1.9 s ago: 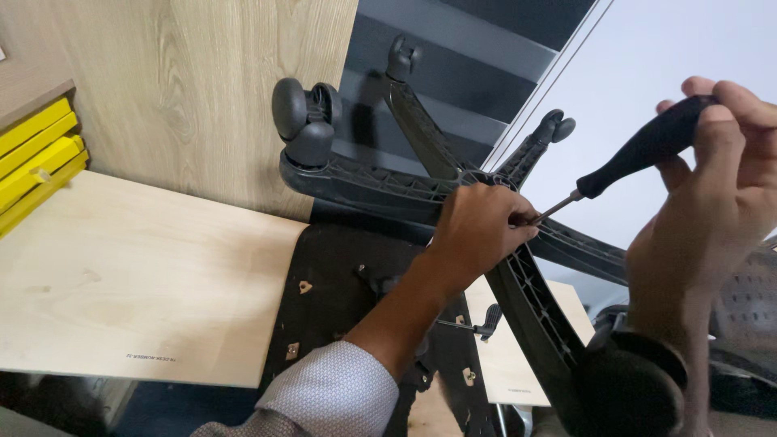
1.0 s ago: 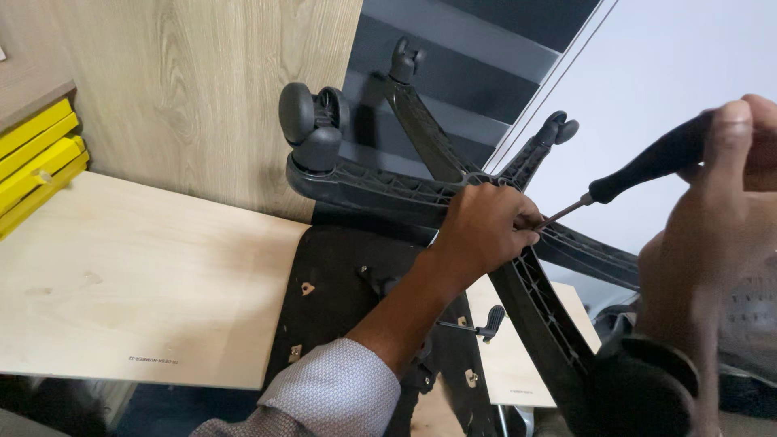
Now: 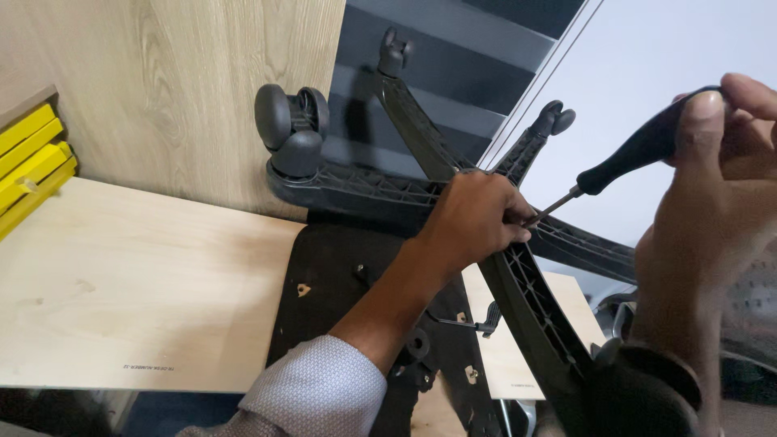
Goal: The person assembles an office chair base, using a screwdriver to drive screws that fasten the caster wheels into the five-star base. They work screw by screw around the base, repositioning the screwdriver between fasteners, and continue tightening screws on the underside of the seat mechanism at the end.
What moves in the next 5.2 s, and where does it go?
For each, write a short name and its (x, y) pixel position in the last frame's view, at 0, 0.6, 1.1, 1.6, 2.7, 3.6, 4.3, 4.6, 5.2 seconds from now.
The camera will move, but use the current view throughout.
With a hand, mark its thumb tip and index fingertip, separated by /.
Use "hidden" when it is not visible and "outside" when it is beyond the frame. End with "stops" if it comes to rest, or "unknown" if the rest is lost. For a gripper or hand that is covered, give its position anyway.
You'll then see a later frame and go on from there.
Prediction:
black-handled screwdriver: (631, 153) (638, 160) (625, 157) (625, 157) (620, 153) (640, 159) (619, 169) (624, 178) (631, 170)
left hand: (528, 234)/(533, 216) (528, 238)/(531, 218) (530, 230)/(530, 217) (526, 234)/(530, 217) (529, 229)/(530, 217) (525, 230)/(527, 214) (530, 235)/(526, 221) (519, 250)/(522, 232) (515, 253)/(510, 233)
right hand: (702, 119)/(715, 101) (719, 146)/(728, 114) (704, 144)/(710, 114) (708, 138)/(710, 107) (705, 117)/(702, 100) (710, 136)/(717, 124) (671, 162)/(683, 135) (675, 176)/(675, 149) (711, 132)/(717, 127)

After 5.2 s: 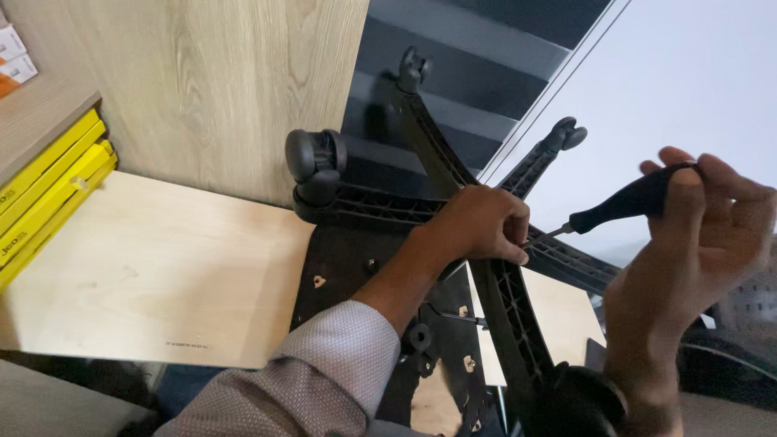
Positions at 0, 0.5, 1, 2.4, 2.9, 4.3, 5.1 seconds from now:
left hand: (517, 262)/(514, 243) (518, 259)/(526, 244) stops
right hand: (693, 177)/(699, 172) (687, 183)/(696, 177) (682, 175)/(688, 164) (686, 181)/(686, 159) (679, 180)/(690, 167) (668, 167)/(689, 160) (688, 187)/(697, 171)

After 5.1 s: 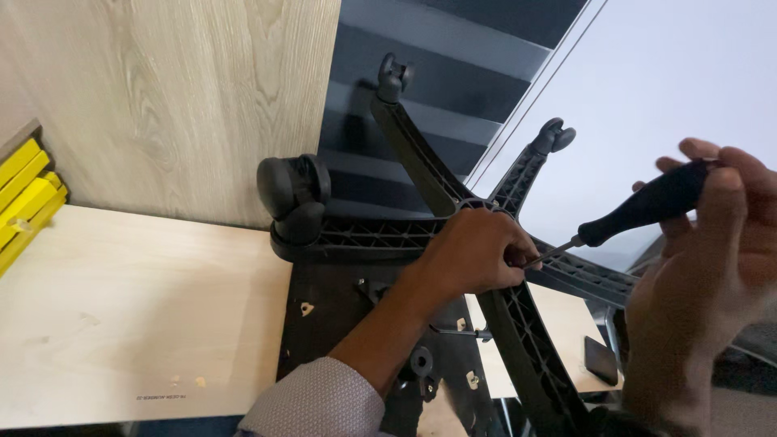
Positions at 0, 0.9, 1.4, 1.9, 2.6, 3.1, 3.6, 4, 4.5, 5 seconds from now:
black-handled screwdriver: (631, 212) (624, 214) (619, 210) (657, 218) (645, 266) (613, 255) (622, 267) (615, 258) (614, 259) (634, 266)
black five-star chair base with casters: (480, 223) (478, 222) (477, 223) (480, 218) (478, 217) (478, 217) (492, 213) (492, 207) (486, 209) (488, 211)
left hand: (525, 278)/(534, 260) (526, 276)/(528, 260) (521, 277)/(529, 258) (522, 272)/(527, 254) (546, 304)/(537, 292) (572, 289)/(563, 287) (571, 289)/(576, 293) (561, 285)/(560, 298) (559, 285)/(562, 288) (601, 307)/(544, 319)
right hand: (707, 200)/(712, 181) (676, 189)/(681, 176) (680, 199)/(690, 172) (732, 218)/(722, 187) (678, 264)/(700, 229) (670, 254)/(694, 238) (690, 265)/(704, 252) (702, 267)/(696, 244) (685, 263)/(687, 253) (712, 278)/(717, 252)

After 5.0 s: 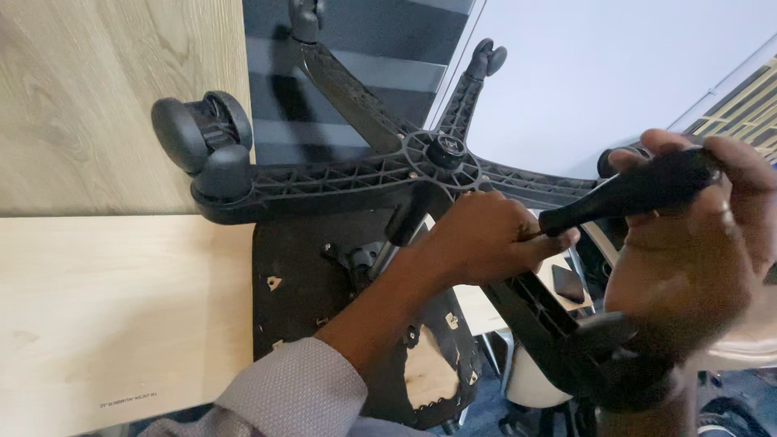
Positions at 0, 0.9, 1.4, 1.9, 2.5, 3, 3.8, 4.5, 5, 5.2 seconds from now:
black-handled screwdriver: (607, 199) (586, 193) (584, 189) (581, 190) (590, 192) (593, 188) (603, 184) (588, 190) (586, 177) (588, 172)
black five-star chair base with casters: (441, 160) (428, 158) (428, 160) (421, 159) (425, 159) (430, 159) (429, 161) (425, 159) stops
left hand: (573, 248)/(515, 269) (546, 227)/(514, 266) (542, 234)/(508, 263) (556, 243)/(530, 206) (568, 225)/(557, 196) (579, 229)/(560, 197) (567, 204)/(566, 201) (573, 221)/(552, 191) (579, 220)/(548, 186) (566, 206)/(551, 190)
right hand: (699, 202)/(703, 171) (678, 201)/(668, 174) (670, 196)/(672, 159) (626, 176)/(653, 159) (640, 183)/(674, 162) (658, 185)/(685, 157) (651, 176)/(678, 160) (663, 179)/(681, 151) (664, 182)/(660, 157) (662, 183)/(653, 146)

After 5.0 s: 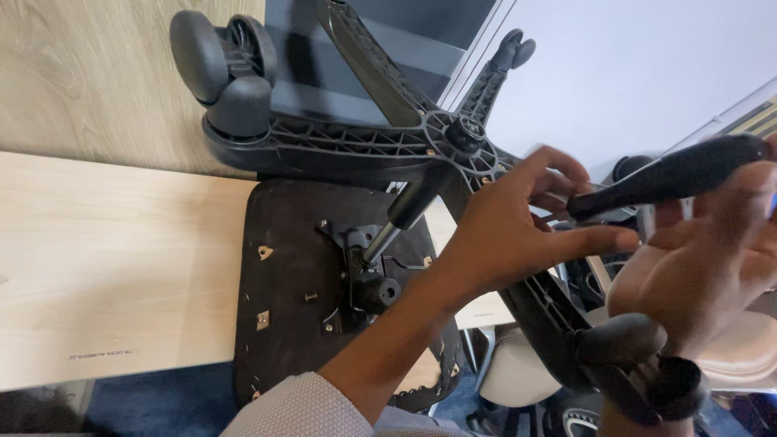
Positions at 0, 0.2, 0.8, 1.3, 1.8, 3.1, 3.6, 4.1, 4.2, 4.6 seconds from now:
left hand: (626, 231)/(588, 192) (613, 214)/(590, 197) (602, 200)/(585, 215) (601, 197)/(585, 195) (597, 204)/(584, 216) (587, 209)/(582, 189) (567, 190)/(575, 180) (594, 227)/(584, 210) (567, 251)/(561, 229) (537, 244)/(526, 237)
right hand: (729, 202)/(722, 175) (725, 203)/(717, 163) (726, 203)/(727, 164) (726, 205)/(715, 164) (737, 198)/(718, 162) (724, 196)/(721, 156) (722, 180)/(685, 172) (731, 200)/(701, 169) (725, 188)/(694, 175) (720, 174)/(691, 182)

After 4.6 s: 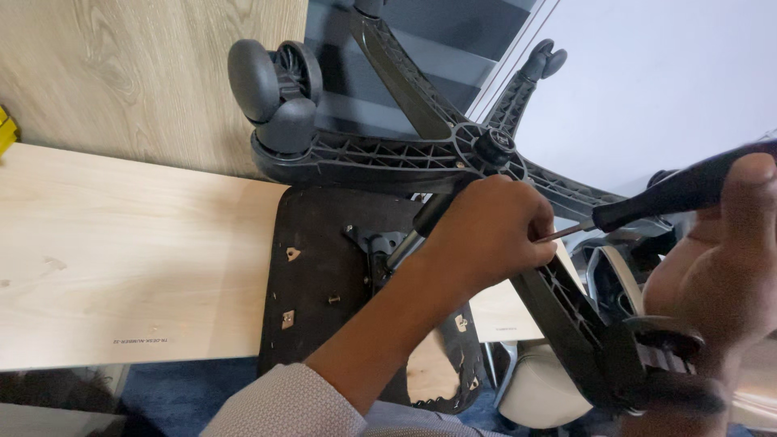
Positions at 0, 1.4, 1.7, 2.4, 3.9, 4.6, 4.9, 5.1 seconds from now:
black-handled screwdriver: (665, 197) (665, 196) (663, 192) (662, 199) (667, 215) (664, 219) (668, 212) (683, 211)
left hand: (555, 247)/(545, 240) (584, 235)/(578, 232) (597, 236)/(587, 251) (590, 241)/(573, 250) (588, 249)/(559, 267) (584, 250)/(562, 265) (583, 249)/(559, 265) (596, 255)/(581, 259)
right hand: (742, 180)/(714, 189) (732, 204)/(740, 169) (731, 203)/(730, 170) (744, 197)/(733, 155) (737, 194)/(731, 166) (743, 206)/(731, 184) (761, 195)/(747, 175) (766, 189)/(730, 192)

